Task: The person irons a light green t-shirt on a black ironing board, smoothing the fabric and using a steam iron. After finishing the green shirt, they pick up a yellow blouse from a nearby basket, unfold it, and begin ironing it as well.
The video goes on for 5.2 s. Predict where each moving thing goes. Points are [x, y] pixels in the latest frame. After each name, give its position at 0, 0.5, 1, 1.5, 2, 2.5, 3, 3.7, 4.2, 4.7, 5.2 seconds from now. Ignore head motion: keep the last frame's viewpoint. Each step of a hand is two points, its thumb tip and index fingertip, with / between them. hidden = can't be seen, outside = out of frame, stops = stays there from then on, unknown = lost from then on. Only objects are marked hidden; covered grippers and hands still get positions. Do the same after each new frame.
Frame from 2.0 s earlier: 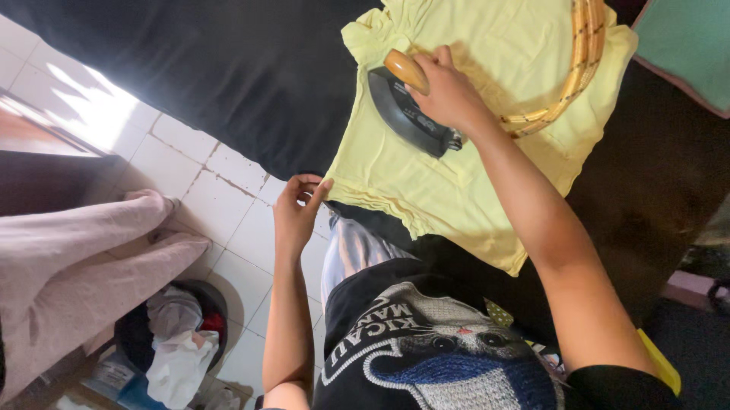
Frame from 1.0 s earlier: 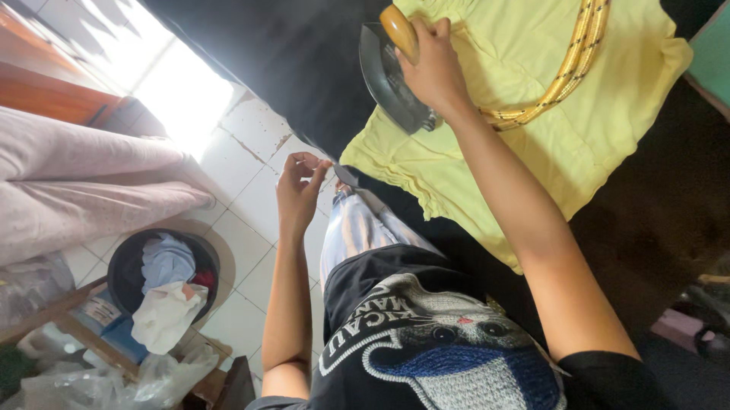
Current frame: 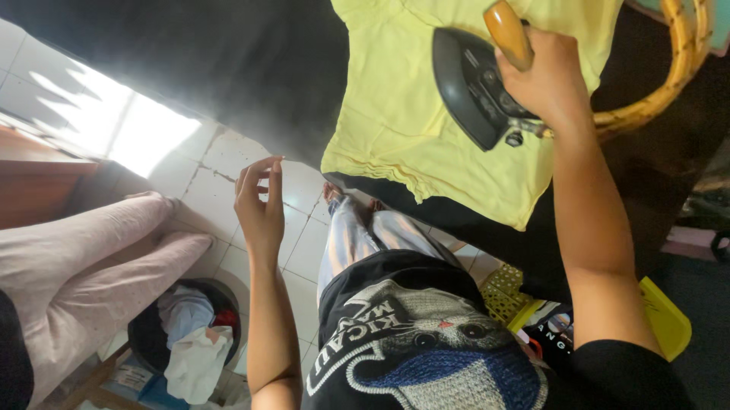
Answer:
black steam iron with wooden handle: [485, 82] [514, 135] [527, 133] [519, 116] [522, 124] [517, 122] [492, 121] [510, 156] [502, 151] [492, 150] [463, 154]
light yellow-green t-shirt: [456, 91] [456, 91] [456, 91] [456, 91] [456, 91] [456, 91] [456, 91] [456, 91] [497, 77] [497, 82] [505, 82]
left hand: [276, 166]/[279, 162] [337, 97]/[337, 89] [363, 58]/[357, 57] [359, 45]/[357, 44] [455, 71]/[450, 66] [436, 68]/[432, 60] [430, 154]/[425, 142] [358, 164]/[356, 167] [461, 195]/[456, 199] [453, 188]/[451, 189] [429, 195]/[427, 194]
right hand: [501, 51]/[512, 50] [528, 119]/[531, 105] [541, 125]/[549, 98] [533, 107]/[535, 84] [537, 121]/[536, 92] [532, 114]/[534, 87] [509, 113]/[501, 80] [529, 159]/[513, 133] [519, 150]/[509, 128] [507, 150]/[496, 128] [477, 155]/[465, 128]

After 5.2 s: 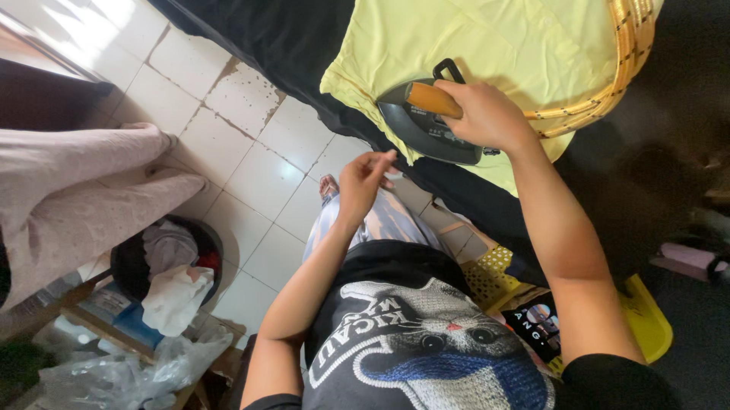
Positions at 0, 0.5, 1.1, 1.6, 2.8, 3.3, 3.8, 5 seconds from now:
black steam iron with wooden handle: [429, 117] [438, 124] [432, 124] [426, 120] [369, 105] [365, 116] [337, 74] outside
left hand: [390, 157]/[390, 157] [325, 88]/[333, 76] [307, 78]/[307, 70] [339, 97]/[331, 78] [254, 106]/[250, 95] [250, 105]/[245, 93] [247, 119]/[244, 107] [255, 66]/[257, 55]
right hand: [442, 121]/[435, 90] [454, 125]/[449, 81] [437, 127]/[435, 97] [430, 117]/[429, 87] [381, 102]/[370, 73] [380, 117]/[369, 83] [354, 68]/[345, 34] outside

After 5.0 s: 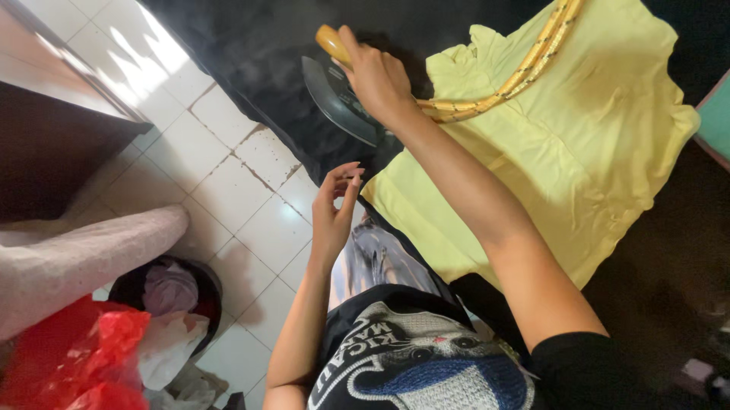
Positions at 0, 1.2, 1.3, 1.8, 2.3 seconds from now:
black steam iron with wooden handle: [340, 91] [412, 106] stops
light yellow-green t-shirt: [536, 154] [522, 175] [520, 167] [537, 180] [518, 182]
left hand: [357, 179]/[357, 167] [426, 194]/[431, 181] [430, 194]/[432, 175] [446, 256]/[449, 235] [458, 212]/[454, 203]
right hand: [337, 60]/[347, 35] [568, 296]/[596, 305] [572, 295]/[587, 300] [622, 342]/[628, 336] [600, 284]/[612, 287]

